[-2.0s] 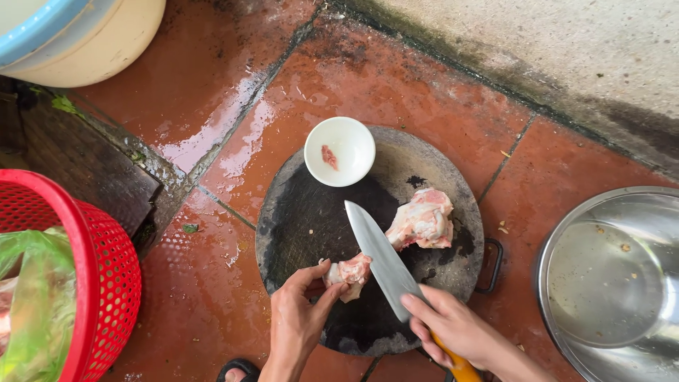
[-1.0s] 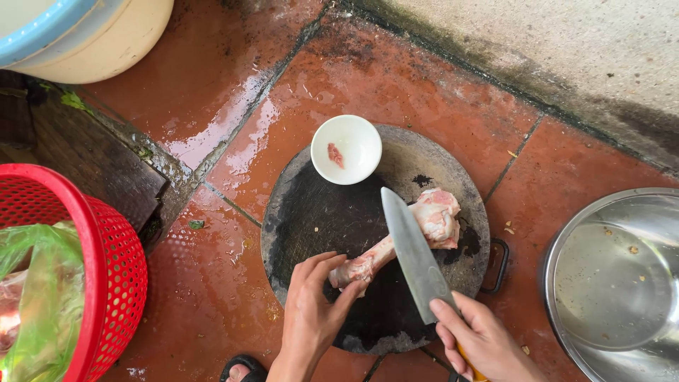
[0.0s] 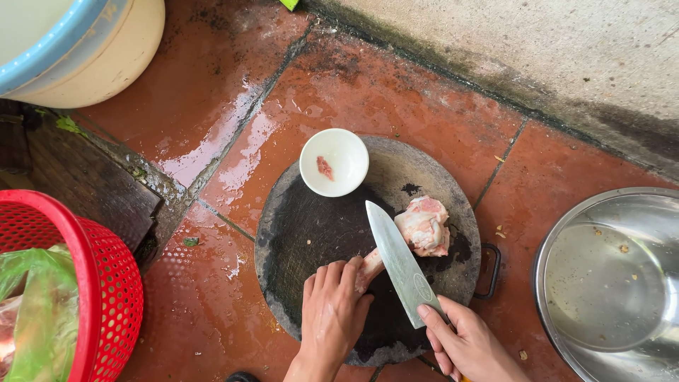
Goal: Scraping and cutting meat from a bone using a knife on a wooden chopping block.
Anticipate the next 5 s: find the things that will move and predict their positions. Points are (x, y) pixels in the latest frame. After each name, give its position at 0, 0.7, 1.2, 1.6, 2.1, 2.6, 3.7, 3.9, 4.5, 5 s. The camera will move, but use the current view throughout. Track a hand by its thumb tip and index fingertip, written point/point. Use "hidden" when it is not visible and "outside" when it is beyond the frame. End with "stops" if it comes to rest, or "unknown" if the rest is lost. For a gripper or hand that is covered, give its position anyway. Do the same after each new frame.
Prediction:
kitchen knife with orange handle: (407, 277) (417, 271) (416, 270) (420, 266) (417, 271) (407, 278) (423, 266) (422, 277) (407, 290) (401, 286)
raw meaty leg bone: (379, 259) (390, 265) (394, 271) (402, 284) (390, 273) (384, 274) (398, 271) (394, 271) (413, 264) (413, 264)
left hand: (366, 300)/(359, 259) (367, 294)/(363, 271) (372, 302)/(364, 273) (389, 318)/(390, 303) (368, 294)/(360, 274) (380, 287)/(372, 288) (387, 292)/(382, 273) (385, 282)/(378, 284) (382, 286)/(373, 280) (376, 286)/(367, 281)
right hand: (423, 314)/(426, 332) (435, 311)/(439, 334) (432, 307)/(434, 324) (441, 314)/(428, 320) (437, 312)/(427, 314) (425, 316)/(419, 324) (436, 304)/(439, 322) (440, 315)/(437, 331) (426, 326)/(425, 347) (413, 318)/(414, 336)

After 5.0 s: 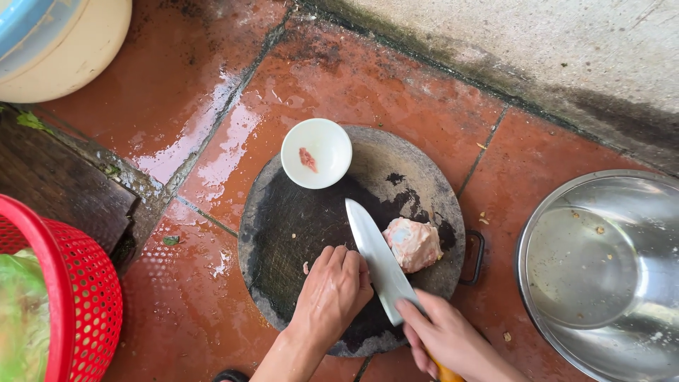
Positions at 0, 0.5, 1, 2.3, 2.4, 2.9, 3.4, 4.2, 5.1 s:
kitchen knife with orange handle: (388, 276) (389, 289) (386, 301) (386, 287) (386, 288) (381, 302) (369, 303) (349, 279) (345, 279)
raw meaty leg bone: (399, 254) (397, 255) (390, 257) (395, 258) (394, 259) (389, 264) (382, 268) (377, 274) (374, 274)
left hand: (363, 277)/(354, 273) (360, 277)/(355, 274) (352, 276)/(348, 273) (360, 280)/(349, 281) (362, 278)/(349, 278) (357, 284)/(337, 275) (344, 287)/(333, 287) (320, 317)/(311, 299) (315, 312)/(313, 298)
right hand: (401, 307)/(402, 325) (410, 323)/(409, 343) (413, 341)/(411, 357) (407, 323)/(405, 341) (406, 323)/(404, 341) (406, 340)/(404, 354) (391, 342)/(393, 361) (355, 306)/(348, 317) (345, 311)/(339, 325)

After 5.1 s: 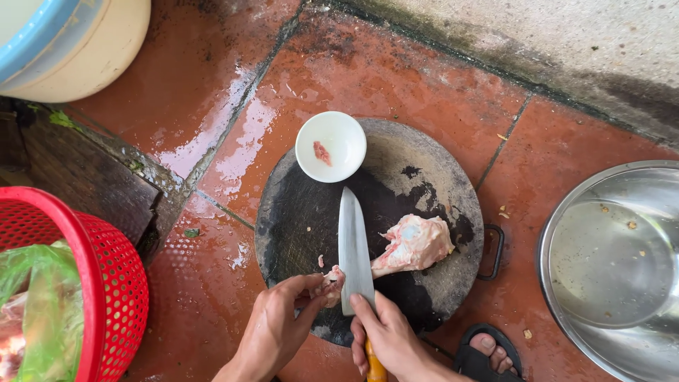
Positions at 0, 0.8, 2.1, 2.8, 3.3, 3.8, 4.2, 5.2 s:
kitchen knife with orange handle: (356, 267) (350, 277) (381, 276) (365, 292) (362, 293) (368, 286) (354, 285) (346, 290)
raw meaty leg bone: (384, 263) (380, 263) (400, 254) (387, 265) (385, 264) (384, 262) (382, 264) (375, 267)
left hand: (324, 300)/(323, 286) (319, 301)/(319, 286) (357, 280)/(344, 278) (342, 282)/(332, 278) (314, 290)/(313, 280) (345, 283)/(335, 289) (332, 292)/(326, 290) (320, 284)/(316, 290)
right hand: (356, 300)/(350, 313) (344, 311)/(336, 314) (384, 317)/(368, 318) (374, 329)/(370, 348) (375, 332)/(370, 344) (380, 326)/(374, 336) (367, 321)/(363, 332) (360, 327)/(357, 341)

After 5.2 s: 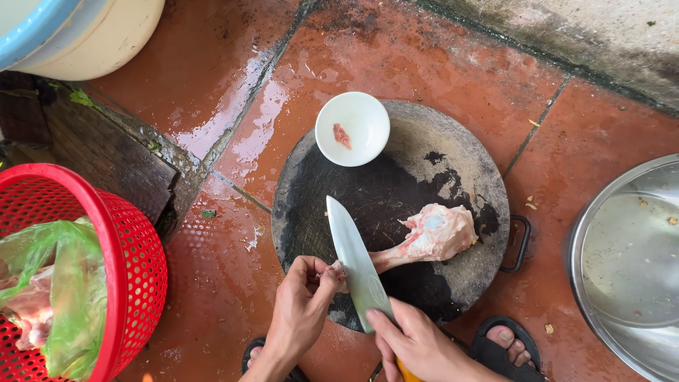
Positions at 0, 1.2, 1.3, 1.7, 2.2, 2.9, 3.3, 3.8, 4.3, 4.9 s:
kitchen knife with orange handle: (362, 278) (367, 296) (377, 287) (380, 279) (368, 291) (353, 282) (355, 316) (453, 235) (481, 225) (488, 229)
raw meaty leg bone: (393, 257) (390, 259) (390, 260) (392, 258) (390, 261) (387, 263) (392, 257) (392, 257) (392, 257) (419, 246)
small meat scrap: hidden (317, 270) (314, 283) hidden hidden hidden (302, 269) (334, 120) (349, 115) (349, 115)
left hand: (336, 271)/(332, 276) (301, 264)/(303, 266) (299, 280)/(302, 259) (339, 290)/(327, 281) (333, 294)/(327, 297) (330, 303)/(327, 302) (312, 273)/(309, 273) (334, 148)/(330, 124) (357, 216)/(352, 205) (421, 248)/(408, 248)
right hand: (374, 317)/(371, 330) (384, 339)/(375, 343) (392, 334)/(383, 342) (395, 327)/(390, 337) (389, 336)/(383, 346) (365, 323)/(365, 335) (381, 362)/(370, 355) (450, 289)/(434, 288) (474, 275)/(460, 281) (483, 274)/(468, 281)

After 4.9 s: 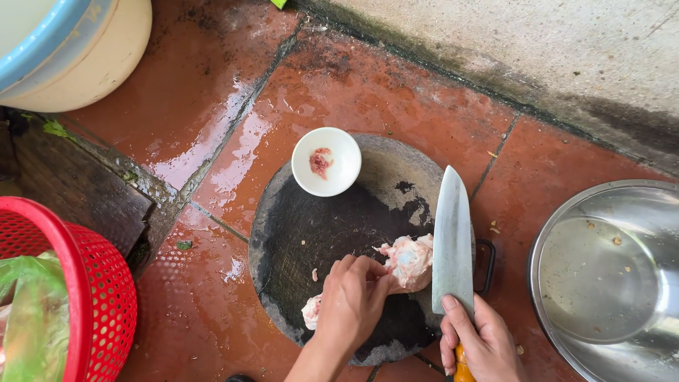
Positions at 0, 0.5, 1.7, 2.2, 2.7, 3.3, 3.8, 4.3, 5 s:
kitchen knife with orange handle: (452, 260) (454, 259) (473, 251) (465, 256) (463, 256) stops
raw meaty leg bone: (390, 279) (392, 275) (387, 225) (381, 253) (397, 231) (388, 240) (376, 249) (365, 259) (385, 236)
left hand: (392, 281)/(381, 281) (391, 266)/(380, 265) (402, 230)/(383, 214) (403, 214)/(397, 210) (407, 235)/(392, 225) (387, 226)/(376, 228) (397, 222)/(401, 196) (395, 238)/(399, 214) (398, 232)/(402, 220)
right hand: (450, 303)/(438, 311) (452, 303)/(440, 309) (467, 292)/(462, 311) (462, 297)/(449, 305) (459, 297)/(445, 302) (459, 296)/(447, 305) (459, 297)/(446, 303) (461, 299)/(447, 306) (457, 299)/(444, 311)

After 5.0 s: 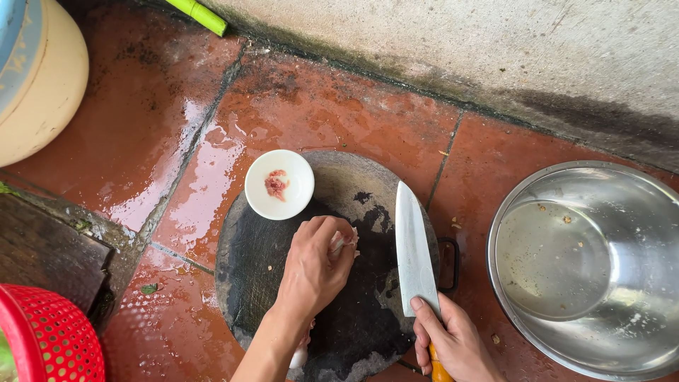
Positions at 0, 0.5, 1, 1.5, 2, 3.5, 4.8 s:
kitchen knife with orange handle: (416, 265) (415, 269) (410, 270) (397, 275) (386, 279) (365, 314) (377, 315)
raw meaty leg bone: (335, 255) (309, 291) (322, 283) (335, 264) (322, 261) (327, 256) (318, 266)
left hand: (348, 249)/(349, 237) (293, 274)/(279, 260) (313, 344)/(302, 308) (316, 309)/(332, 296) (311, 321)/(307, 296) (317, 297)/(306, 310) (264, 228)/(249, 175)
right hand: (417, 305)/(407, 318) (419, 309)/(412, 325) (413, 311)/(406, 324) (403, 326)/(394, 332) (394, 326)/(391, 340) (388, 336)/(400, 357) (411, 346)/(421, 363)

